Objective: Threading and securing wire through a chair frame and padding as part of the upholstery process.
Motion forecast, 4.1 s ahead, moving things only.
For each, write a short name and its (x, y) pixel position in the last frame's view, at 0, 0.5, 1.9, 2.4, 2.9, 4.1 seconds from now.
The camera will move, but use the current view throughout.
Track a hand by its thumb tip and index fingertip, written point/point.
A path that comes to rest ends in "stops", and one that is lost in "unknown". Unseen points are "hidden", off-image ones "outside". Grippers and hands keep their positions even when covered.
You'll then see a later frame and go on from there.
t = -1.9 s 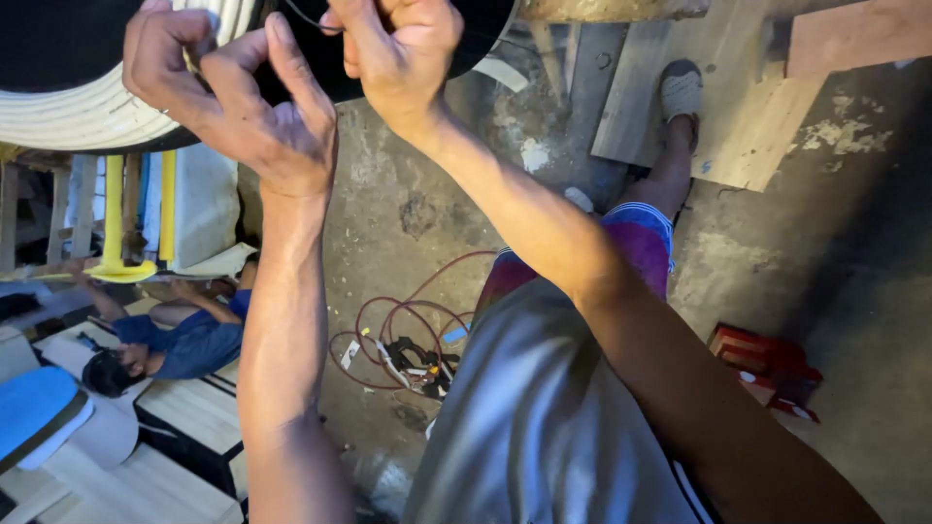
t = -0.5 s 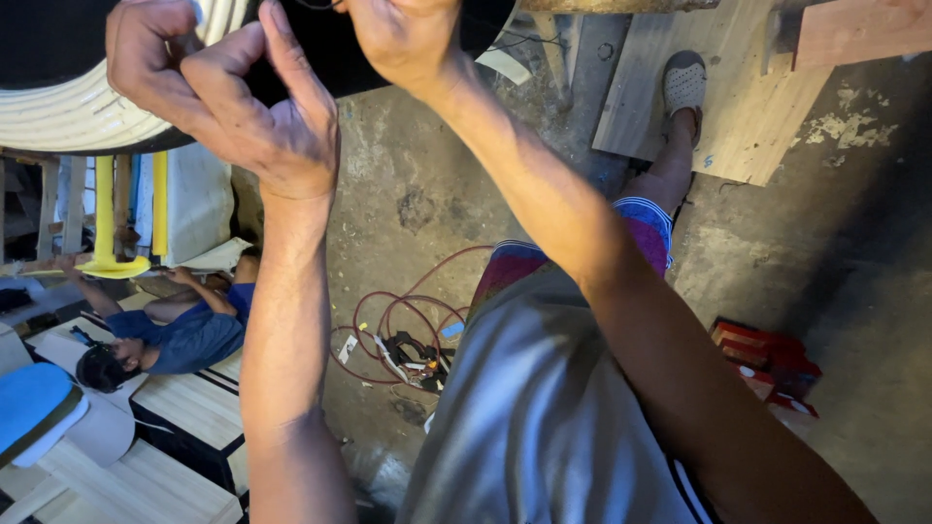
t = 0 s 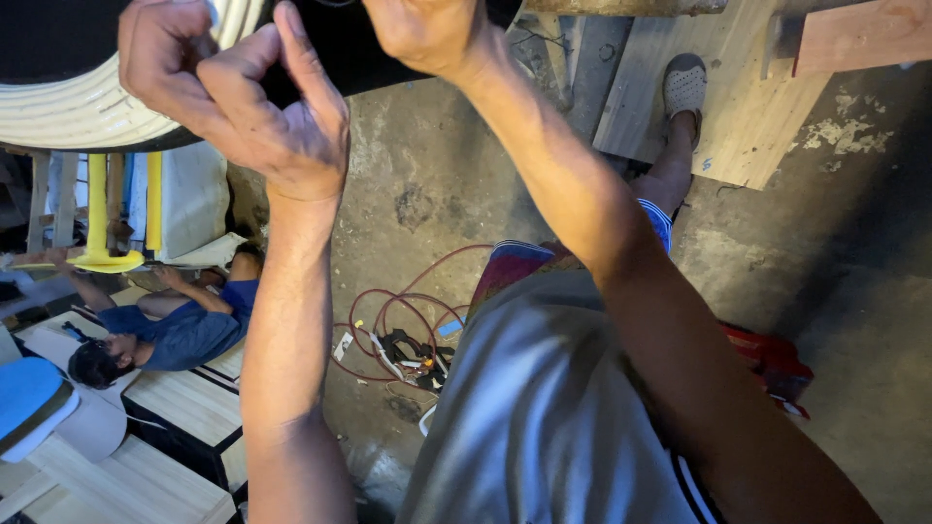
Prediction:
thin dark upholstery thread: hidden hidden outside (345, 92) (323, 24) (338, 38)
left hand: (275, 16)/(265, 55) (283, 46)/(261, 68) (254, 22)/outside (267, 30)/outside (356, 97)/(385, 60) (248, 147)/(319, 115)

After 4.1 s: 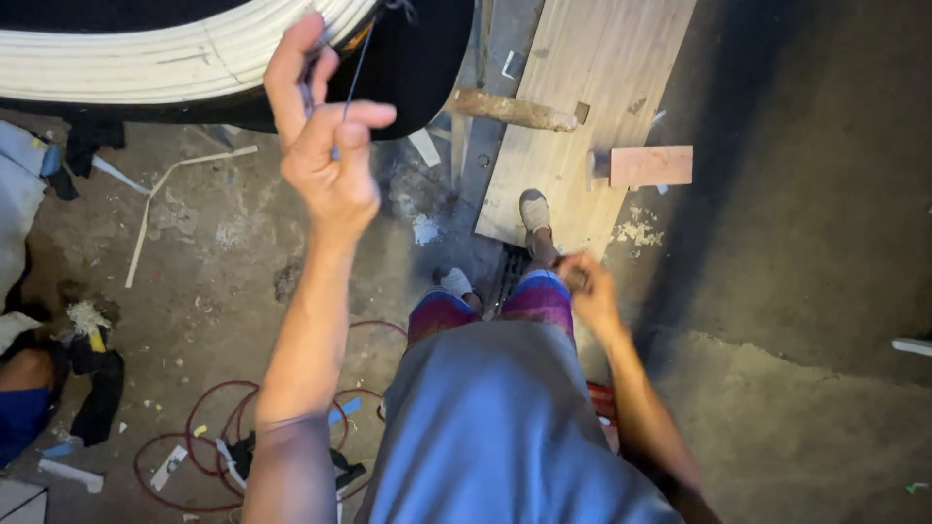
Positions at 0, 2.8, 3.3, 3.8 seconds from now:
thin dark upholstery thread: (354, 80) (399, 130) (386, 76) (456, 158)
left hand: (347, 114)/(385, 112) (418, 274)/(454, 271) (428, 276)/(462, 269) (509, 252)/(514, 248)

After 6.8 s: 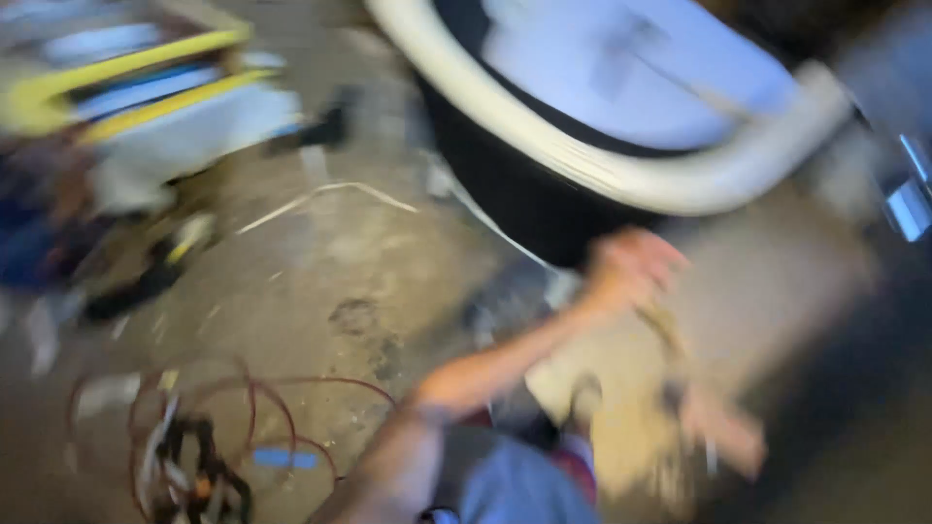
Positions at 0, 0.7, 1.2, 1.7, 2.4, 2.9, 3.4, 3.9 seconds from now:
curved metal needle: hidden (689, 232) (686, 208) hidden hidden hidden hidden hidden
thin dark upholstery thread: hidden (672, 209) (669, 213) (664, 217) (672, 224) (697, 231) (686, 229) (661, 225)
left hand: (656, 258)/(673, 251) (653, 208)/(642, 229) (663, 220)/(637, 241) (659, 248)/(636, 258) (664, 264)/(643, 273) (669, 269)/(650, 279) (661, 280)/(646, 288) (530, 376)/(533, 382)
right hand: (722, 519)/(724, 508) (699, 236)/(695, 238) (694, 216)/(693, 222) (685, 213)/(677, 219) (700, 213)/(653, 221) unknown

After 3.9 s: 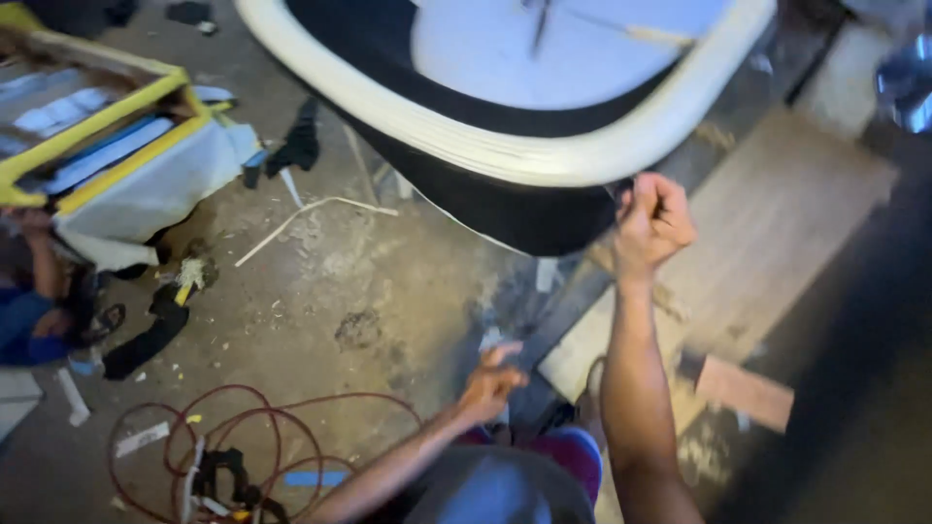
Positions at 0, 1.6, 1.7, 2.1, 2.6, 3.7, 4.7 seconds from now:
curved metal needle: hidden hidden hidden outside hidden (713, 194) (680, 231)
thin dark upholstery thread: (612, 198) (608, 210) (597, 208) (698, 348) (568, 251) (660, 185) (646, 202)
left hand: (515, 378)/(522, 381) (590, 485)/(585, 486) (561, 478)/(569, 483) (577, 306)/(593, 297) (585, 214)/(596, 226) (587, 198)/(594, 192) (618, 191)/(594, 189)
right hand: (650, 177)/(644, 177) (628, 391)/(641, 375) (608, 295)/(611, 294) outside outside (703, 195)/(706, 195) (681, 227)/(682, 231)

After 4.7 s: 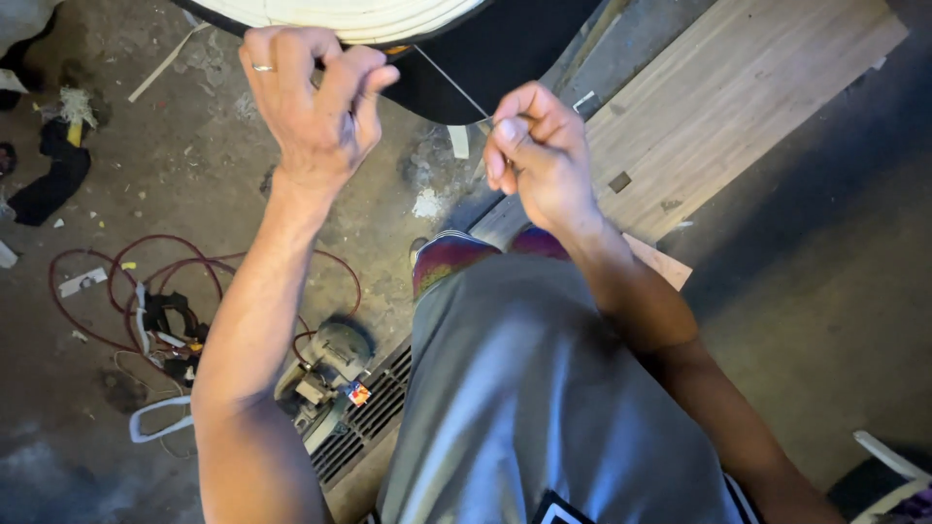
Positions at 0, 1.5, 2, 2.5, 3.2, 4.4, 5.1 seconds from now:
curved metal needle: (495, 128) hidden hidden hidden (530, 61) hidden hidden
thin dark upholstery thread: (453, 83) (408, 102) hidden hidden hidden (454, 86) (392, 34)
left hand: (387, 68)/(372, 60) (395, 55)/(356, 62) (391, 59)/(363, 60) (380, 58)/(359, 58) (291, 85)/(291, 95) (405, 341)/(401, 347) (316, 101)/(336, 92)
right hand: (495, 122)/(499, 127) (456, 57)/(433, 97) unknown

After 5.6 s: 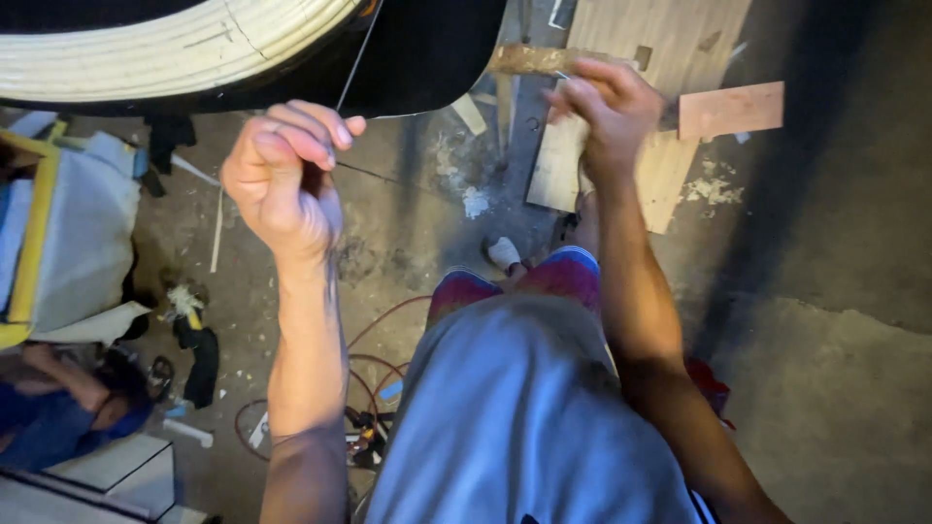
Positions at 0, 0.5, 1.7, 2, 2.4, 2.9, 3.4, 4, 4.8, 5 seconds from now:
curved metal needle: (562, 77) hidden hidden hidden hidden (437, 28) hidden hidden (474, 136) hidden
thin dark upholstery thread: (358, 58) (335, 64) (387, 78) (393, 72) (387, 79) (411, 111) (437, 124) (543, 131) (430, 42) (495, 121)
left hand: (272, 134)/(325, 159) (235, 146)/(281, 148) (353, 183)/(394, 189) (368, 178)/(405, 186) (357, 184)/(400, 186) (434, 221)/(460, 210) (465, 295)/(477, 293) (481, 181)/(484, 150) (542, 332)/(543, 340) (454, 311)/(463, 325)
right hand: (574, 83)/(578, 75) (420, 10)/(409, 49) unknown

